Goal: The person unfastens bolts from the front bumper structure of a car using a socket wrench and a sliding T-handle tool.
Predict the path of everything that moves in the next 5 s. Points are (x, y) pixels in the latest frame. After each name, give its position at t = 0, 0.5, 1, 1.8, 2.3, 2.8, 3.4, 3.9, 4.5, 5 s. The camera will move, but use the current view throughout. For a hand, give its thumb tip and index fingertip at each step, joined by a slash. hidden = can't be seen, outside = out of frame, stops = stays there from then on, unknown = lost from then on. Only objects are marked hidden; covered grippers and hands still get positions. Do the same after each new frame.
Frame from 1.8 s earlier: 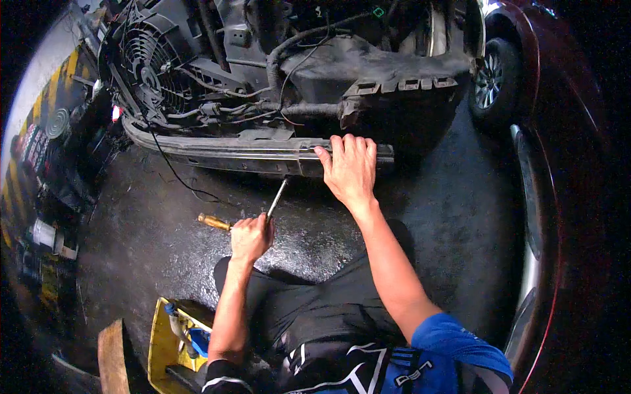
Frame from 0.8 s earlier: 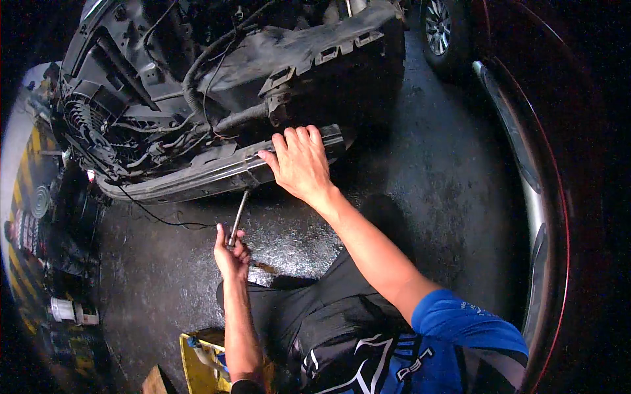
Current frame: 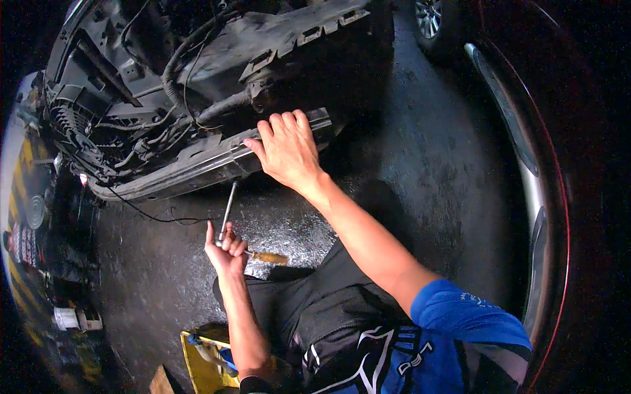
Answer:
ratchet socket wrench with yellow handle and extension: (223, 233) (224, 232) (229, 230) (221, 224) (218, 221) (220, 227) (239, 233) (240, 243) (233, 254) (231, 255)
left hand: (213, 225)/(228, 228) (216, 226)/(230, 229) (218, 227)/(233, 231) (215, 224)/(226, 230) (209, 218)/(221, 225) (220, 225)/(223, 232) (232, 226)/(245, 223) (236, 246)/(247, 239) (230, 259)/(240, 251) (228, 260)/(238, 251)
right hand: (247, 143)/(264, 132) (245, 145)/(263, 133) (244, 148)/(261, 134) (328, 91)/(329, 85) (319, 66)/(314, 61) (325, 115)/(316, 115) (252, 172)/(246, 173) (257, 160)/(249, 160) stops

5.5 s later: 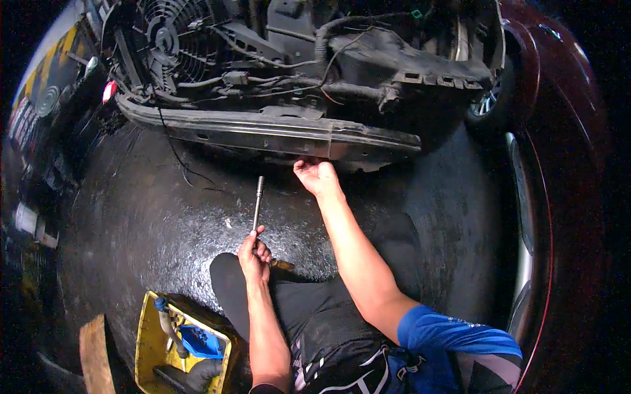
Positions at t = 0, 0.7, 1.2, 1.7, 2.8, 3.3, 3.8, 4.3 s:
ratchet socket wrench with yellow handle and extension: (254, 229) (246, 232) (252, 231) (276, 224) (399, 226) (437, 197) (449, 156) (410, 158)
left hand: (250, 232)/(262, 228) (248, 232)/(259, 227) (255, 231)/(263, 227) (281, 219)/(290, 232) (394, 222)/(397, 222) (406, 210)/(403, 205) (416, 201)/(409, 199) (421, 211)/(416, 197)
right hand: (318, 148)/(312, 146) (319, 148)/(313, 147) (280, 184)/(280, 188) (213, 319)/(217, 310) (386, 227)/(382, 225) (425, 191)/(421, 194) (438, 147)/(432, 145) (403, 157)/(410, 156)

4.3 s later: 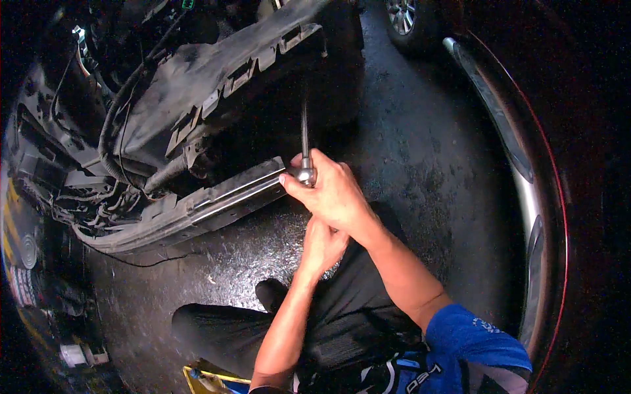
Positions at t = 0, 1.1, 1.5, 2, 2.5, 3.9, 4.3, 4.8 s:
ratchet socket wrench with yellow handle and extension: (307, 167) (334, 264) (259, 328) outside outside hidden hidden hidden
steel T-handle socket wrench: hidden hidden hidden hidden hidden outside hidden (215, 334)
left hand: (352, 221)/(343, 202) (328, 247)/(334, 231) (249, 333)/(243, 280) outside/(208, 374) outside outside outside outside
right hand: (288, 181)/(303, 168) (344, 306)/(335, 277) (302, 356)/(271, 308) (222, 153)/(220, 143) (203, 179)/(217, 169) (234, 146)/(237, 132) (232, 166)/(237, 154) (282, 330)/(256, 301)

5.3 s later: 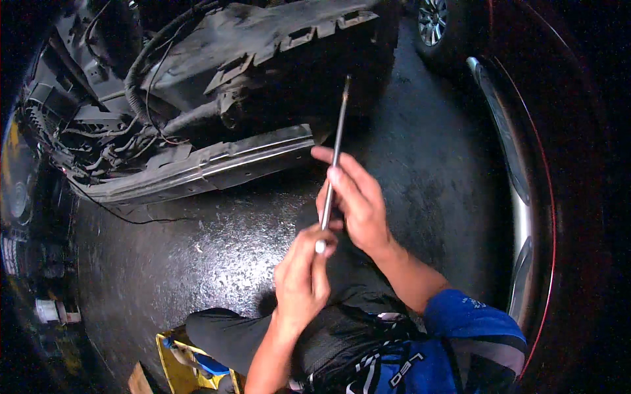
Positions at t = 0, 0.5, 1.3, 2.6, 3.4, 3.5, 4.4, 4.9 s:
steel T-handle socket wrench: (334, 169) (336, 140) (335, 135) (326, 131) (335, 131) (334, 131) (333, 126) (331, 125)
left hand: (321, 244)/(328, 238) (339, 180)/(342, 177) (325, 192)/(350, 156) (348, 154)/(331, 157) (357, 159)/(341, 139) (359, 160)/(342, 140) (364, 164)/(340, 137) (371, 159)/(339, 135)
right hand: (336, 169)/(317, 154) (337, 119)/(320, 112) (344, 107)/(318, 101) (296, 173)/(295, 159) (324, 194)/(315, 193) (323, 187)/(319, 194) (305, 194)/(304, 187) (315, 192)/(316, 194)

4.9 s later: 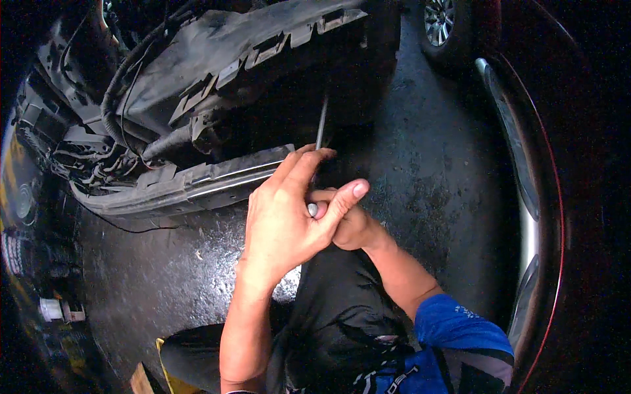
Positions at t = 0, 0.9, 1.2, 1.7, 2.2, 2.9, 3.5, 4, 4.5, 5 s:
steel T-handle socket wrench: (319, 144) (319, 150) (321, 153) (321, 154) (327, 153) (325, 150) (335, 155) (331, 156) (331, 154) (326, 157)
left hand: (362, 188)/(327, 157) (371, 206)/(348, 172) (370, 201)/(349, 174) (339, 188)/(333, 198) (346, 225)/(308, 195) (336, 222)/(344, 201) (338, 220)/(310, 189) (301, 204)/(315, 181) (331, 202)/(305, 178) (334, 211)/(319, 201)
right hand: (303, 217)/(305, 219) (314, 229)/(307, 217) (319, 230)/(311, 217) (321, 229)/(307, 217) (315, 207)/(315, 199) (326, 147)/(312, 143) (333, 133)/(318, 137) (330, 133)/(319, 133) (326, 133)/(315, 135) (327, 131)/(313, 135)

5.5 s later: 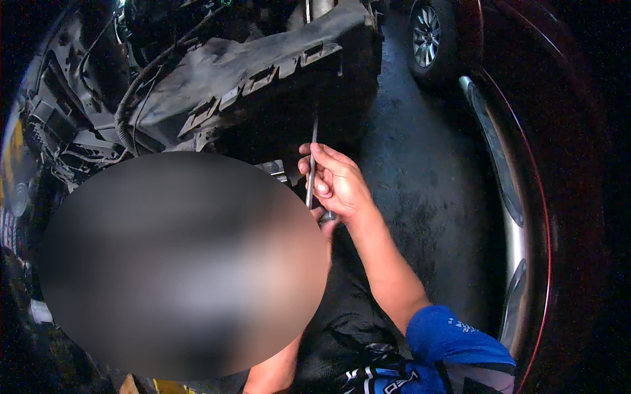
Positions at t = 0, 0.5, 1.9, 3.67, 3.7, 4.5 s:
left hand: (323, 223)/(309, 208) (319, 226)/(308, 214) (301, 213)/(304, 196) (291, 228)/(295, 235) (292, 228)/(290, 231) (307, 226)/(307, 234)
right hand: (318, 144)/(303, 149) (321, 141)/(305, 144) (318, 134)/(316, 142) (316, 132)/(304, 135) (316, 133)/(305, 136) (314, 130)/(310, 141)

